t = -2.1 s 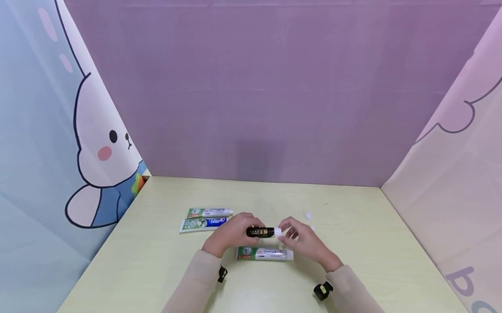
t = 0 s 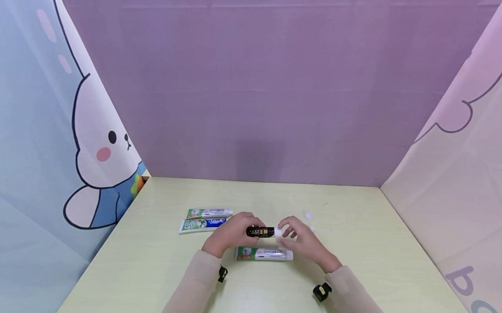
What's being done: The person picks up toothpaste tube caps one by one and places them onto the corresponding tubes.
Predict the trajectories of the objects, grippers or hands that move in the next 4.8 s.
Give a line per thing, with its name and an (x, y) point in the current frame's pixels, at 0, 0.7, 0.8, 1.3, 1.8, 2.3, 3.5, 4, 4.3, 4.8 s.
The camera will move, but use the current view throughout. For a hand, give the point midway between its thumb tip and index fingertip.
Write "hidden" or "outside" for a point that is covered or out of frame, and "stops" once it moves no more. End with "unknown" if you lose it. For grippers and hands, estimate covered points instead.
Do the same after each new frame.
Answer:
white cap of black tube: (278, 232) (278, 231) (277, 231) (277, 232) (277, 230) (278, 231) (287, 229) (288, 231) stops
left hand: (260, 234) (259, 235) (259, 234) (259, 235) (259, 234) (260, 233) (248, 234) stops
right hand: (277, 236) (276, 234) (276, 233) (278, 234) (275, 231) (275, 234) (286, 232) stops

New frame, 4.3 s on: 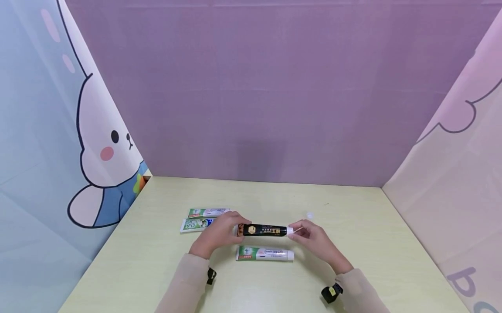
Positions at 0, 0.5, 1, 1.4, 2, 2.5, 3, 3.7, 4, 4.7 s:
white cap of black tube: (290, 230) (291, 233) (290, 237) stops
left hand: (245, 231) (248, 234) (248, 238) (248, 240) (248, 241) (247, 239) (234, 227) (219, 226) (217, 225) (215, 223)
right hand: (288, 234) (288, 235) (287, 240) (287, 242) (286, 242) (287, 241) (291, 237) (297, 234) (298, 234) (300, 232)

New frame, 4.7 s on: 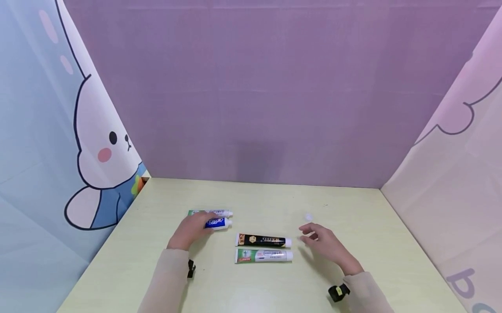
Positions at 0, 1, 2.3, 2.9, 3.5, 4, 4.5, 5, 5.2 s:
blue and green toothpaste tube: (209, 224) (212, 221) (219, 222) (228, 222) (247, 224) (256, 229) stops
white cap of blue tube: (312, 229) (312, 229) (313, 229) (313, 230) (308, 229) (299, 229) (288, 231) stops
left hand: (214, 224) (219, 220) (226, 222) (237, 224) (254, 226) (263, 231) stops
right hand: (299, 233) (310, 229) (311, 233) (312, 234) (306, 231) (297, 231) (287, 233) stops

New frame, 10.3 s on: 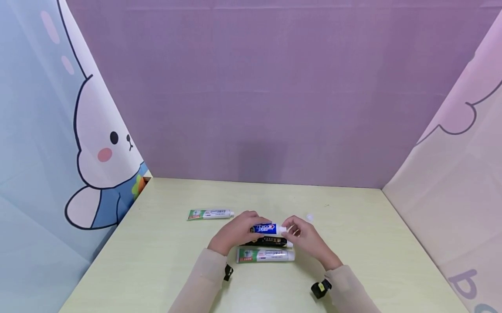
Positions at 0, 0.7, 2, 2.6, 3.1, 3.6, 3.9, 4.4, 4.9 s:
white cap of blue tube: (284, 230) (283, 229) (284, 229) (286, 226) (293, 224) (292, 225) (292, 227) stops
left hand: (266, 231) (266, 230) (267, 230) (266, 227) (249, 225) stops

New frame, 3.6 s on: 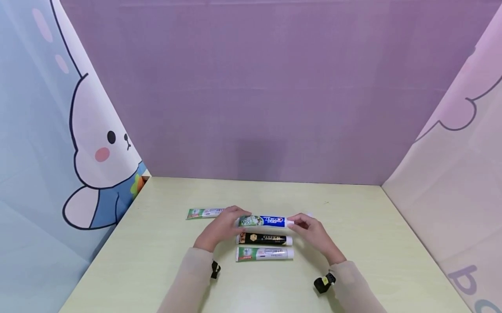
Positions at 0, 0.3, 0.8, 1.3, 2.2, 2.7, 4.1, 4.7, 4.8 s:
small green and white toothpaste tube: (209, 213) (209, 213) (209, 213) (209, 213) (209, 213) (209, 213) (214, 212) (217, 211) (218, 210)
left hand: (247, 223) (248, 223) (249, 225) (249, 226) (249, 226) (246, 222) (218, 213) (221, 211) (223, 210)
right hand: (287, 224) (287, 226) (287, 228) (287, 230) (287, 230) (290, 228) (299, 229) (303, 226) (304, 224)

